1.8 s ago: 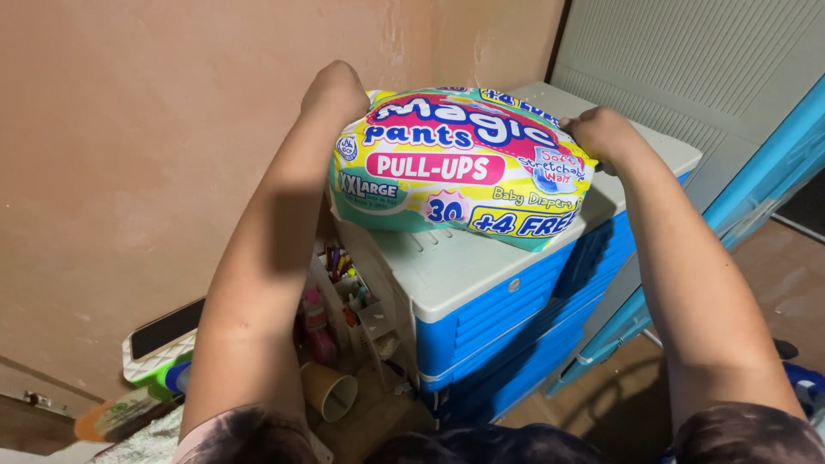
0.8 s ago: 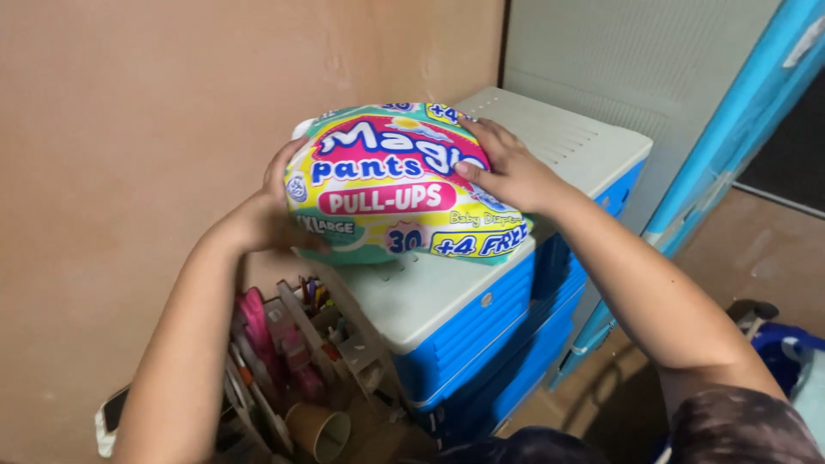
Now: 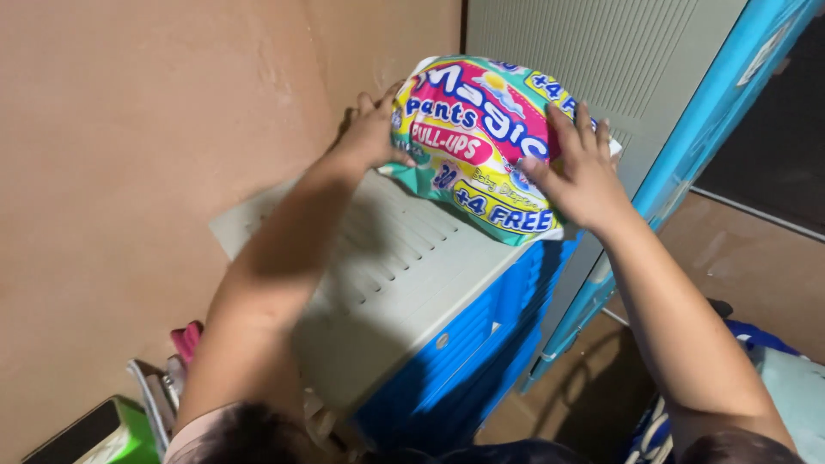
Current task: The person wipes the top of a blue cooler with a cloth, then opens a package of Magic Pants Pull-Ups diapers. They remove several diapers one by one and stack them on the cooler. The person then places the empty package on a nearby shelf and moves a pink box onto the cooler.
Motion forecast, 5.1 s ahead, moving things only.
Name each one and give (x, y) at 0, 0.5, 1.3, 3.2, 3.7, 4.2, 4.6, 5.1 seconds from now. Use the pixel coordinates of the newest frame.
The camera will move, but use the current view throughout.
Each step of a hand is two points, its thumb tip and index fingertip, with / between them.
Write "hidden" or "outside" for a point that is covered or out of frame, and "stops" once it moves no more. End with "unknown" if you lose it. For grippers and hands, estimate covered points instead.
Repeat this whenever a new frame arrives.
Magic Pants diaper package: (490, 146) (510, 94) (505, 88) (468, 136) (415, 150) (415, 164) (412, 195) (432, 200)
left hand: (412, 164)/(399, 81) (443, 113)/(437, 108) (515, 109)/(466, 105) (401, 103)/(415, 73) (313, 50)/(325, 64) (323, 126)/(327, 126) (291, 129)/(289, 154) (392, 186)/(407, 140)
right hand: (524, 161)/(552, 106) (529, 150)/(546, 87) (549, 151)/(588, 108) unknown

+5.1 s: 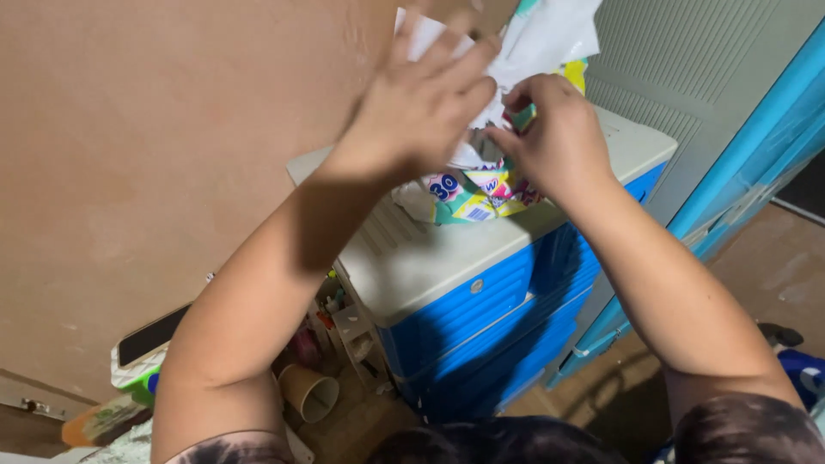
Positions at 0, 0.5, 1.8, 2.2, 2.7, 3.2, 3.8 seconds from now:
left hand: (464, 113)/(483, 70) (465, 112)/(474, 116) (478, 87)/(482, 86) (478, 106)/(488, 103) (454, 93)/(467, 78) (492, 64)/(493, 64) (479, 103)/(485, 99)
right hand: (494, 134)/(514, 108) (513, 99)/(517, 102) (514, 87)/(512, 76) (532, 76)/(528, 66) (535, 85)/(526, 63) (522, 89)/(525, 83) (537, 80)/(532, 71)

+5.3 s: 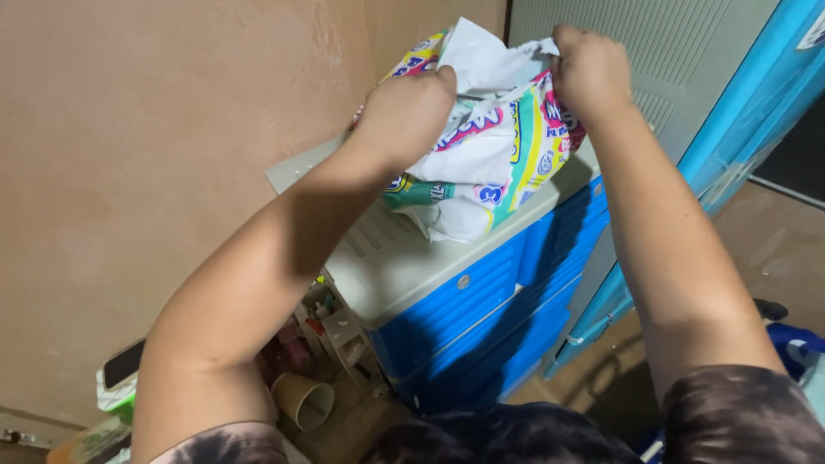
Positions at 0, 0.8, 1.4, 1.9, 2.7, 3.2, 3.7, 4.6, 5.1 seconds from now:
Magic Pants diaper package: (483, 135) (470, 155) (412, 162) (388, 161) (402, 159) (399, 156) (391, 154) (389, 151) (401, 134)
stack of white printed diapers: hidden hidden hidden hidden (389, 102) hidden hidden (426, 100) (467, 60)
left hand: (422, 91)/(433, 86) (390, 116)/(366, 160) (242, 186)/(266, 182) (353, 250)/(278, 189) (401, 258)/(375, 204) (401, 257)/(382, 205) (397, 262)/(383, 208) (398, 234)/(390, 186) (386, 209)/(373, 155)
right hand: (561, 57)/(569, 48) (453, 160)/(437, 130) (325, 126)/(340, 137) (329, 104)/(373, 120) (416, 172)/(397, 144) (404, 92)/(428, 63) (410, 91)/(420, 63) (466, 138)/(468, 76) (543, 74)/(543, 31)

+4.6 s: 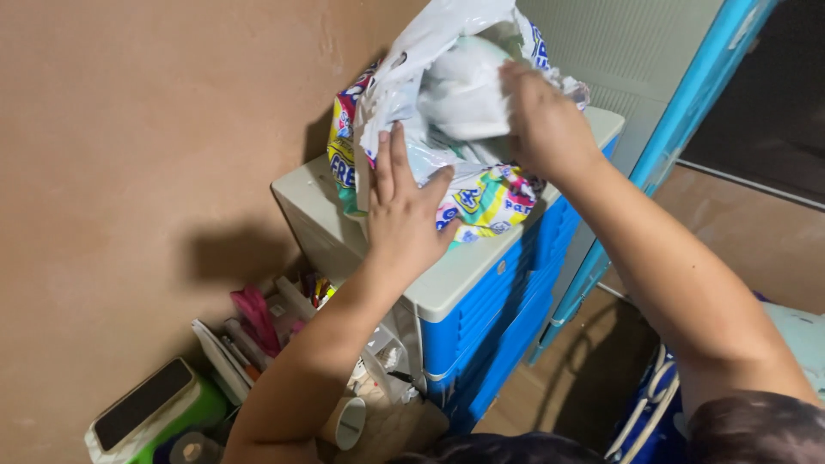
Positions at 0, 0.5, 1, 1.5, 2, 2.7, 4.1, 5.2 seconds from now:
Magic Pants diaper package: (438, 142) (435, 128) (453, 93) (372, 95) (369, 115) stops
stack of white printed diapers: (467, 93) (517, 51) outside (598, 33) (579, 42) (556, 95) (518, 123) (507, 83)
left hand: (456, 220)/(450, 172) (431, 200)/(419, 148) (520, 176)/(491, 95) (414, 146)/(384, 83) (509, 53)/(549, 77) (557, 46)/(498, 74) (498, 95)/(474, 93) (474, 62)/(481, 75)
right hand: (504, 126)/(511, 67) (589, 61)/(593, 23) outside (655, 13)/(653, 5) (632, 55)/(639, 18) (591, 100)/(601, 53) (519, 119)/(503, 97) (531, 56)/(529, 45)

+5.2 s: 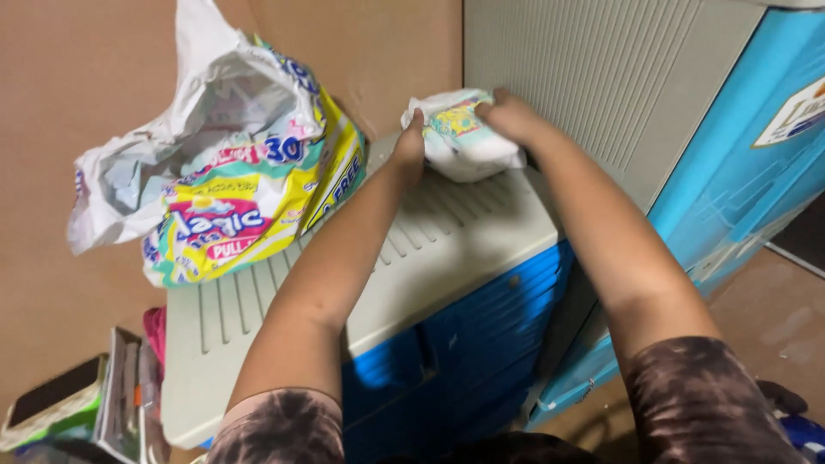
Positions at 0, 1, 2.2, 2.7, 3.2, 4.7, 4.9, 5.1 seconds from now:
Magic Pants diaper package: (229, 168) (229, 168) (208, 213) (200, 240) (238, 218) (38, 281) (70, 285) (110, 286)
stack of white printed diapers: (464, 133) (441, 120) hidden hidden (271, 200) stops
stack of white printed diapers: hidden hidden outside outside outside (62, 299) (48, 295) (127, 245)
left hand: (418, 106)/(440, 117) (451, 135)/(444, 117) outside (113, 325)/(129, 293) (212, 295)/(196, 266) (122, 308)/(95, 288) (152, 298)/(123, 290) (182, 288)/(165, 268)
right hand: (477, 108)/(490, 90) (443, 128)/(446, 88) (189, 258)/(214, 230) (209, 317)/(184, 296) (202, 283)/(181, 261) (239, 255)/(187, 226) (229, 242)/(202, 211) (273, 198)/(262, 149)

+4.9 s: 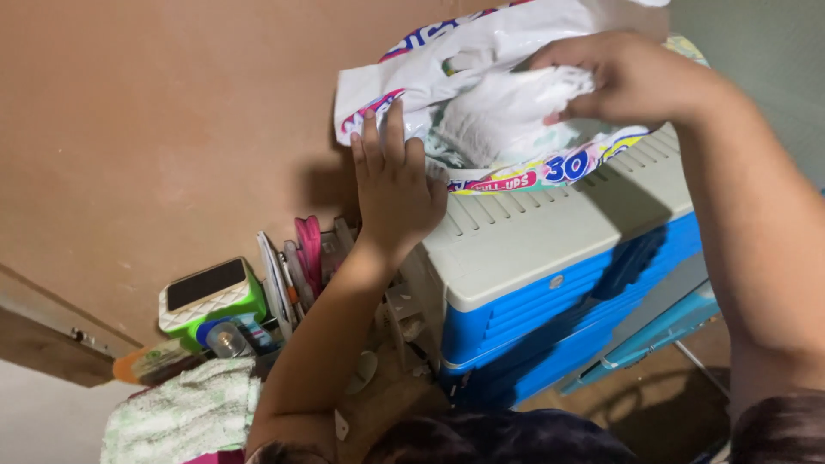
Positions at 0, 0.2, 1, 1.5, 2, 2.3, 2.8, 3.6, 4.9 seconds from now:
Magic Pants diaper package: (503, 116) (512, 128) (526, 114) stops
stack of white printed diapers: (509, 116) (555, 86) (577, 71) (603, 100) (575, 105) (554, 99) (597, 49) (599, 24) (567, 49)
left hand: (438, 173)/(415, 162) (449, 171)/(430, 152) (509, 87)/(468, 21) (530, 136)/(536, 51) (521, 108)/(521, 57) (520, 108)/(505, 48) (530, 92)/(496, 24) (564, 72)/(524, 26) (476, 19)/(488, 1)
right hand: (553, 118)/(528, 88) (611, 79)/(592, 36) (670, 34)/(635, 10) (652, 38)/(627, 8) (631, 27)/(622, 39) (526, 176)/(572, 76) (627, 106)/outside outside/(590, 11) (717, 60)/(665, 43)

